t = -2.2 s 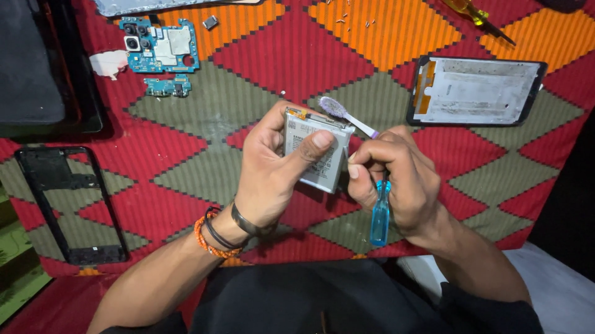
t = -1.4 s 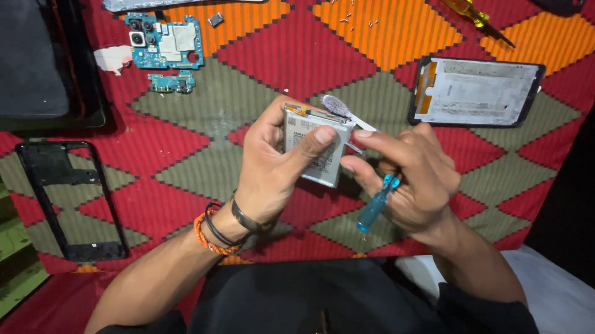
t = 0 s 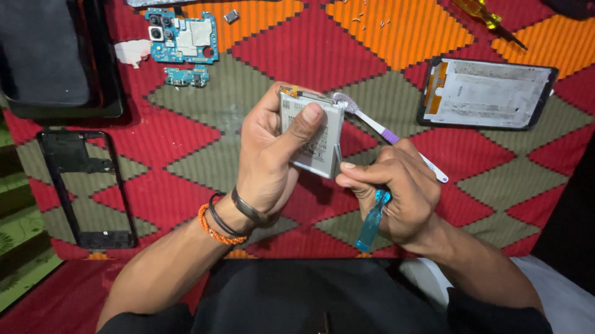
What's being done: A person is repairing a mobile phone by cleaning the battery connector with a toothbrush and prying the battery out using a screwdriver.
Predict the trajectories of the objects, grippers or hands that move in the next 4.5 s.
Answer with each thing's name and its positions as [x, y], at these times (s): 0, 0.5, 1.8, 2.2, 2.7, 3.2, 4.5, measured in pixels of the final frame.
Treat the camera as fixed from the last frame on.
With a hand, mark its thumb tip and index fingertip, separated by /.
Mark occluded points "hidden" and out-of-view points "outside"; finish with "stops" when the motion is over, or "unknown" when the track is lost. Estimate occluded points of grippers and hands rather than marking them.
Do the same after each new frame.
silver phone battery: [311, 135] [279, 115] [256, 114] [213, 79] [261, 95] [298, 112] [308, 113]
blue-handled screwdriver: [377, 212] [364, 225] [387, 267] [386, 300] [489, 214] [515, 172] [496, 105]
clear adhesive strip: [338, 155] [321, 159] [336, 177] [328, 225] [410, 132] [407, 111] [359, 137]
left hand: [315, 108]/[312, 107] [276, 85]/[276, 85] [244, 77]/[253, 76] [182, 62]/[210, 38] [264, 82]/[264, 57] [295, 101]/[292, 68] [359, 168]/[342, 162]
right hand: [340, 172]/[351, 170] [326, 187]/[339, 184] [354, 221]/[362, 213] [360, 252]/[368, 245] [467, 152]/[470, 148] [475, 119]/[459, 115] [459, 118]/[429, 111]

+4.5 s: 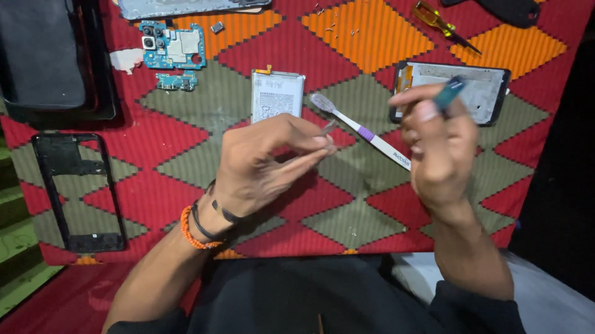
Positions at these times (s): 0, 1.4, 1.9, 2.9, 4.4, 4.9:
silver phone battery: [277, 100] [277, 100] [277, 100] [277, 100] [285, 103] [262, 90]
blue-handled screwdriver: [446, 96] [373, 101] [365, 105] [365, 105] [365, 105] [362, 94]
left hand: [331, 156]/[314, 149] [270, 98]/[275, 81] [293, 110]/[305, 99] [332, 148]/[340, 113] [312, 137]/[250, 73] [254, 109]/[258, 92]
right hand: [417, 110]/[394, 107] [356, 104]/[370, 89] [364, 107]/[366, 101] [333, 149]/[339, 139] outside/[581, 142] [367, 111]/[382, 97]

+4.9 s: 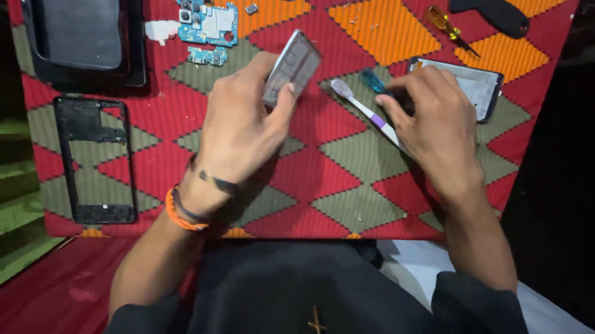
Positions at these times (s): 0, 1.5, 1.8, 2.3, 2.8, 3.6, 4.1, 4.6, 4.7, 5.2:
silver phone battery: [292, 70] [354, 124] [338, 134] [335, 117] [348, 132] [347, 129] [343, 132] [348, 131] stops
blue-handled screwdriver: [377, 84] [406, 173] [398, 173] [402, 120] [407, 119] [393, 113] [385, 116] [389, 116] [389, 116] [394, 120]
left hand: [286, 85]/[289, 71] [344, 134]/[344, 128] [352, 155]/[361, 96] [346, 121]/[321, 112] [351, 139]/[337, 125] [352, 140]/[336, 126] [352, 142]/[340, 131] [352, 143]/[342, 130] [353, 141]/[344, 132] [350, 144]/[333, 131]
right hand: [379, 101]/[395, 88] [374, 144]/[383, 139] [379, 139]/[370, 136] [375, 123]/[390, 107] [383, 136]/[383, 131] [387, 132]/[379, 131] [374, 144]/[379, 134] [383, 146]/[382, 133] [379, 145]/[381, 133] [394, 119]/[381, 130]

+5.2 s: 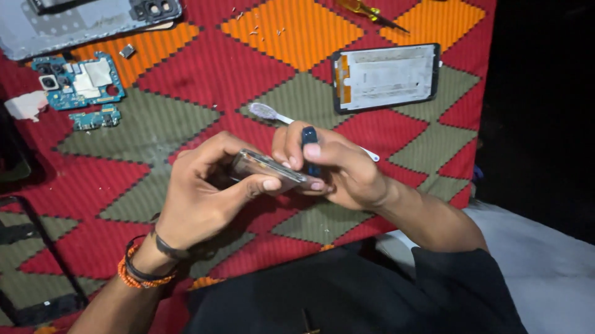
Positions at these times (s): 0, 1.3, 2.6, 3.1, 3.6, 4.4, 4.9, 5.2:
silver phone battery: [270, 172] [209, 142] [238, 159] [228, 154] [231, 150] [238, 148] stops
blue-handled screwdriver: [311, 151] [325, 143] [357, 115] [315, 113] [318, 112] [320, 107] [320, 109] [327, 107]
left hand: [277, 180]/[256, 170] [184, 143]/[231, 83] [259, 167]/[250, 119] [248, 158]/[247, 120] [255, 154]/[250, 115] stops
right hand: [308, 153]/[300, 164] [357, 130]/[322, 133] [321, 128]/[323, 121] [290, 129]/[297, 124] [293, 128]/[300, 123] [298, 123]/[297, 121] [295, 126]/[296, 124] [305, 121]/[304, 118]

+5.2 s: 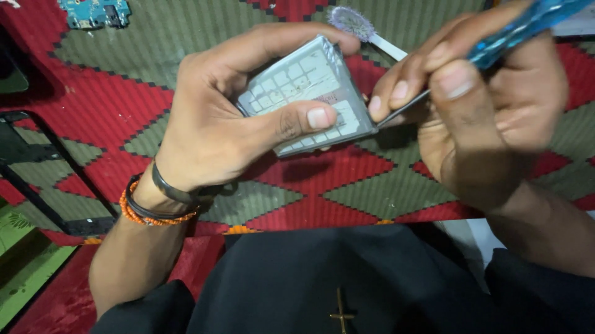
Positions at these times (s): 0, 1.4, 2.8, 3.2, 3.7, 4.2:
silver phone battery: [307, 96] [291, 117] [312, 142] [310, 141] [314, 154] [317, 158]
blue-handled screwdriver: [502, 43] [465, 189] [400, 196] [404, 191] [411, 197] [416, 205]
left hand: [335, 114]/[338, 48] [309, 106]/[269, 97] [338, 144]/[354, 86] [329, 143]/[349, 89] [341, 151]/[355, 98] [332, 151]/[351, 103]
right hand: [443, 68]/[435, 58] [401, 140]/[406, 127] [357, 153]/[364, 140] [358, 153]/[382, 144] [363, 157]/[378, 148] [369, 165]/[391, 160]

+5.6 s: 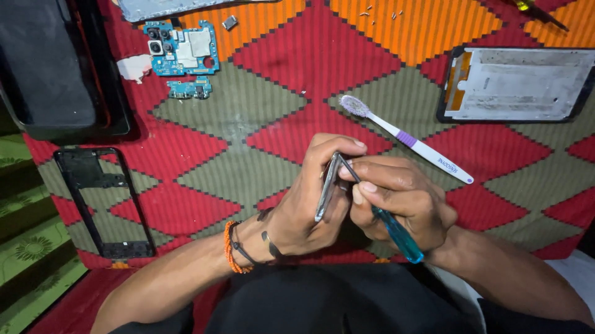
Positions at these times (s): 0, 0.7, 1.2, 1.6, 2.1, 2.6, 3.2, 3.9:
silver phone battery: [327, 186] [327, 182] [326, 186] [329, 187] [326, 186] [326, 185] [330, 186] [332, 164]
blue-handled screwdriver: [390, 225] [397, 218] [393, 223] [395, 223] [392, 220] [400, 219] [393, 220] [445, 184]
left hand: [343, 184]/[353, 148] [336, 184]/[355, 147] [348, 184]/[357, 151] [341, 186]/[357, 151] [343, 183]/[356, 150] [334, 184]/[354, 150] [344, 184]/[358, 150] [344, 170]/[348, 110]
right hand: [360, 195]/[367, 188] [366, 193]/[375, 186] [355, 192]/[370, 185] [362, 188]/[373, 189] [376, 181]/[377, 186] [367, 191]/[377, 188] [372, 180]/[360, 175] [410, 156]/[416, 140]

